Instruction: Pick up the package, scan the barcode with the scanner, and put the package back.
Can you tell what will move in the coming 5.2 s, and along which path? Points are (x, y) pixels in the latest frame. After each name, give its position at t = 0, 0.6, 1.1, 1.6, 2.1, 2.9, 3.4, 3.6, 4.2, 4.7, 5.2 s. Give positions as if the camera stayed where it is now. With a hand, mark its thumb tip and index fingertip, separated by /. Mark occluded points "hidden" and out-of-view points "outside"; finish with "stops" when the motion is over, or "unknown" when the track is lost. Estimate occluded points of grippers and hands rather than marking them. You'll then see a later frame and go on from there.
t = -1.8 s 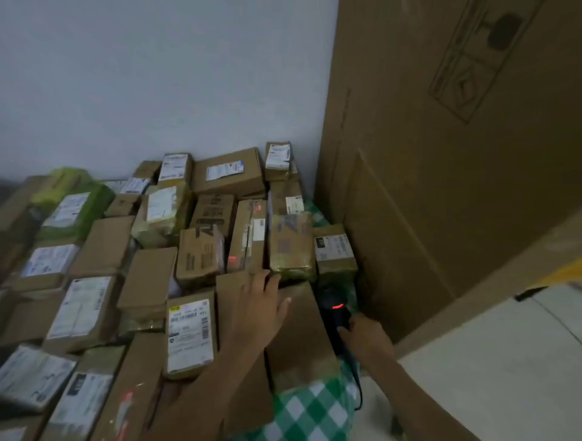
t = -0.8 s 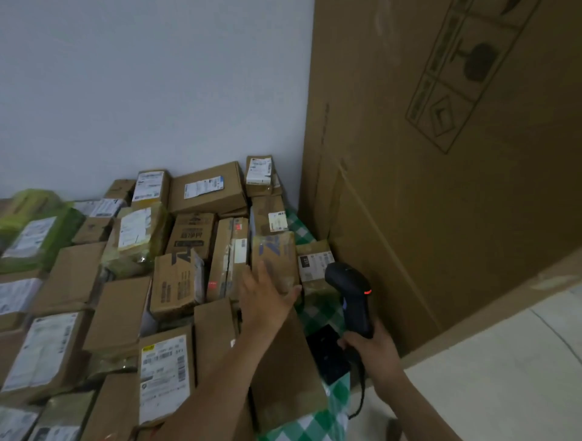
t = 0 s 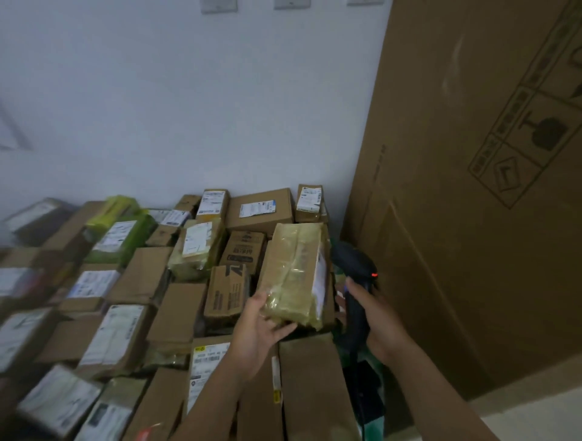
black barcode scanner: (357, 286) (332, 279) (323, 303) (312, 301) (340, 270) (346, 258) (362, 288) (369, 324) (373, 418) (401, 408) (346, 406)
yellow-taped box with blue print: (296, 275) (265, 273) (236, 277) (236, 280) (245, 265) (269, 249) (260, 257) stops
large taped cardboard box: (316, 389) (316, 389) (316, 389) (316, 389) (316, 389) (316, 389) (316, 389) (316, 389) (315, 394) (307, 362) (243, 398)
left hand: (268, 294)/(275, 284) (258, 301)/(236, 273) (222, 286)/(204, 256) (219, 290)/(201, 258) (244, 278)/(211, 250) (280, 258)/(257, 242) (301, 292)/(289, 265) (322, 345)/(320, 316) (322, 363)/(307, 330) (299, 314)/(275, 305) (202, 402)/(188, 363)
right hand: (344, 282)/(337, 279) (314, 288)/(319, 298) (318, 323)/(320, 312) (307, 321)/(310, 305) (329, 289)/(342, 302) (335, 271)/(342, 283) (349, 294)/(356, 309) (354, 334)/(362, 350) (356, 421)/(358, 436) (383, 389)/(385, 393) (329, 396)/(334, 397)

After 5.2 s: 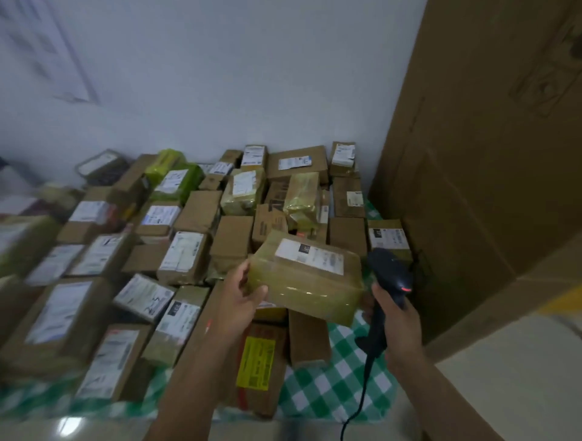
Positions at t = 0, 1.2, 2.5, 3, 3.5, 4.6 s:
black barcode scanner: (387, 291) (349, 305) (404, 313) (458, 334) (432, 338) (399, 304)
large taped cardboard box: (306, 277) (239, 278) (319, 284) (378, 296) (374, 302) (353, 327)
left hand: (271, 284)/(256, 261) (219, 263)/(201, 234) (269, 244)/(253, 254) (343, 289)/(329, 241) (375, 259)/(369, 244) (343, 313)/(350, 271)
right hand: (373, 284)/(376, 286) (344, 327)/(347, 318) (383, 325)/(386, 316) (447, 322)/(451, 326) (415, 332)/(419, 339) (387, 307)/(394, 315)

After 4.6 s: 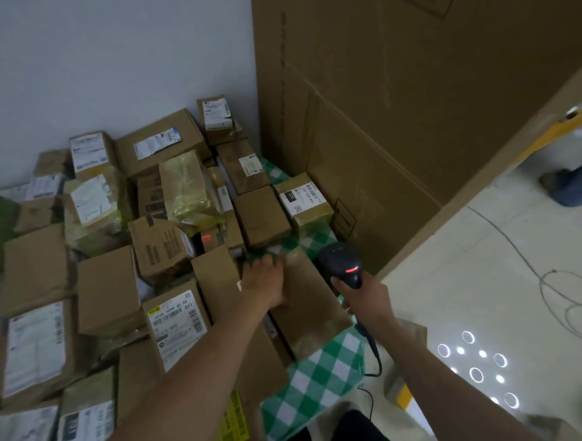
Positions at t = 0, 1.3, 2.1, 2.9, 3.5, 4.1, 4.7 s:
black barcode scanner: (344, 271) (328, 199) (328, 168) (339, 178) (344, 161) (334, 179) (303, 199)
large taped cardboard box: (305, 305) (293, 291) stops
small taped box with 231 label: (304, 202) (299, 193) (270, 189) (253, 194) (302, 181) (304, 208) (303, 221)
small plain brown box: (262, 216) (262, 216) (262, 216) (262, 216) (262, 216) (262, 216) (266, 202)
left hand: (291, 301)/(280, 252) (292, 194)/(275, 172) (265, 199)/(225, 180) (255, 206)/(205, 196) (294, 177)/(275, 163) (295, 188)/(299, 186) (263, 212)/(239, 186)
right hand: (334, 279)/(343, 284) (315, 209)/(321, 208) (316, 182)/(319, 184) (327, 190)/(340, 203) (332, 174)/(340, 183) (322, 189)/(327, 193) (290, 207)/(292, 214)

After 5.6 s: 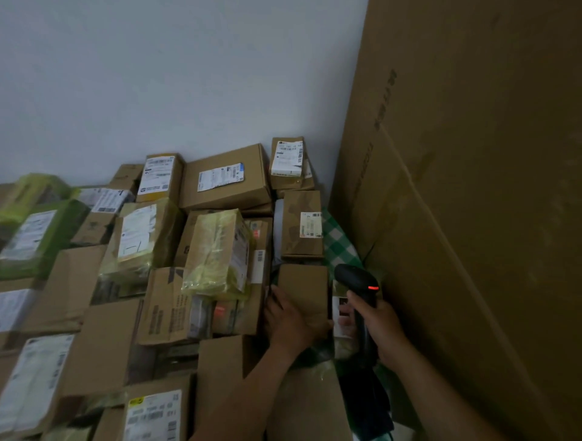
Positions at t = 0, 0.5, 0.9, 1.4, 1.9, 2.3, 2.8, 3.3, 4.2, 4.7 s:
black barcode scanner: (363, 296) (372, 302) (382, 312) (375, 313) (386, 304) (390, 302) (354, 331) (355, 333) (373, 349) (395, 327)
small plain brown box: (304, 296) (305, 292) (303, 293) (304, 290) (304, 279) (334, 280) (284, 299) (238, 317) (260, 336) (297, 339)
left hand: (333, 319)/(268, 286) (308, 303)/(269, 270) (347, 324)/(277, 293) (339, 314)/(269, 296) (333, 305)/(265, 288) (310, 313)/(308, 295) (315, 323)/(274, 303) (224, 305)/(211, 293) (249, 309)/(234, 292) (302, 339)/(280, 293)
right hand: (346, 294)/(344, 300) (355, 301)/(354, 304) (364, 312)/(361, 321) (358, 318)/(356, 324) (365, 304)/(363, 308) (377, 301)/(359, 291) (330, 343)/(318, 311) (336, 342)/(347, 370) (352, 357)/(364, 393) (375, 332)/(379, 361)

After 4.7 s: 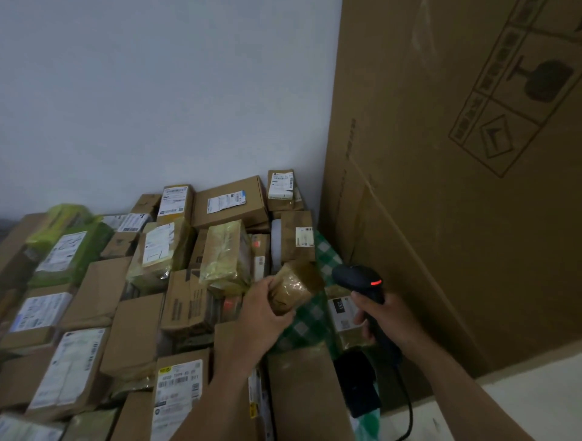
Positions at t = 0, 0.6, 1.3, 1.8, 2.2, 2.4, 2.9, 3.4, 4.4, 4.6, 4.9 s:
black barcode scanner: (366, 289) (362, 308) (327, 269) (336, 261) (347, 266) (343, 266) (339, 272) (346, 278) (336, 234) (327, 241) (324, 243)
yellow-taped box with blue print: (226, 256) (226, 256) (228, 253) (258, 250) (295, 283) (281, 284) (307, 294) (311, 294) (288, 313) stops
small plain brown box: (295, 286) (305, 292) (298, 291) (298, 291) (298, 291) (298, 291) (298, 291) (298, 291) hidden hidden hidden
flat brown box with small label: (297, 235) (297, 235) (297, 235) (297, 235) (297, 235) (297, 235) (297, 235) (297, 235) (298, 230) (298, 232) (309, 229)
left hand: (299, 313)/(280, 277) (306, 338)/(303, 300) (251, 263)/(226, 243) (274, 269)/(247, 250) (301, 293)/(277, 279) (304, 300)/(273, 278) (323, 323)/(285, 280) (321, 308)/(301, 273) (292, 251)/(287, 246) (294, 254)/(288, 252) (296, 251)/(293, 236)
right hand: (352, 295)/(356, 316) (350, 314)/(352, 321) (314, 278)/(319, 282) (322, 270)/(326, 278) (332, 272)/(335, 285) (328, 272)/(333, 286) (328, 281)/(330, 282) (332, 284)/(332, 284) (323, 233)/(322, 238) (316, 236)/(314, 246) (313, 234)/(310, 244)

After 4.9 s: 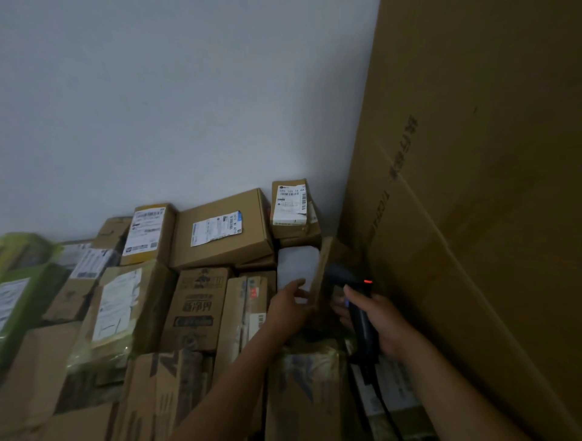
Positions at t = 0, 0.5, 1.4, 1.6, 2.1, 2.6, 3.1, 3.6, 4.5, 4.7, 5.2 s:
black barcode scanner: (355, 300) (360, 305) (376, 314) (378, 322) (374, 369) (373, 388) (329, 342) (328, 296) (370, 291) (370, 287) (387, 292)
flat brown box with small label: (332, 277) (337, 281) (313, 292) (295, 278) (271, 300) (268, 306) (207, 311) (233, 300) stops
white plastic mailer: (296, 270) (296, 270) (296, 270) (296, 270) (296, 270) (296, 270) (296, 270) (296, 270) (311, 285) (320, 276) (326, 279)
left hand: (313, 306)/(309, 280) (321, 319)/(306, 300) (282, 264)/(282, 267) (251, 259)/(255, 265) (220, 292)/(230, 290) (213, 306)/(222, 300) (177, 327)/(164, 312) (208, 317)/(191, 303) (353, 305)/(328, 278) (329, 287)/(299, 248) (308, 295)/(322, 283)
right hand: (339, 289)/(334, 296) (343, 296)/(338, 303) (357, 322)/(365, 339) (360, 336)/(374, 359) (358, 392)/(376, 418) (357, 412)/(379, 440) (313, 365)/(331, 382) (312, 305)/(326, 324) (354, 297)/(363, 313) (354, 297)/(359, 311) (374, 288)/(355, 272)

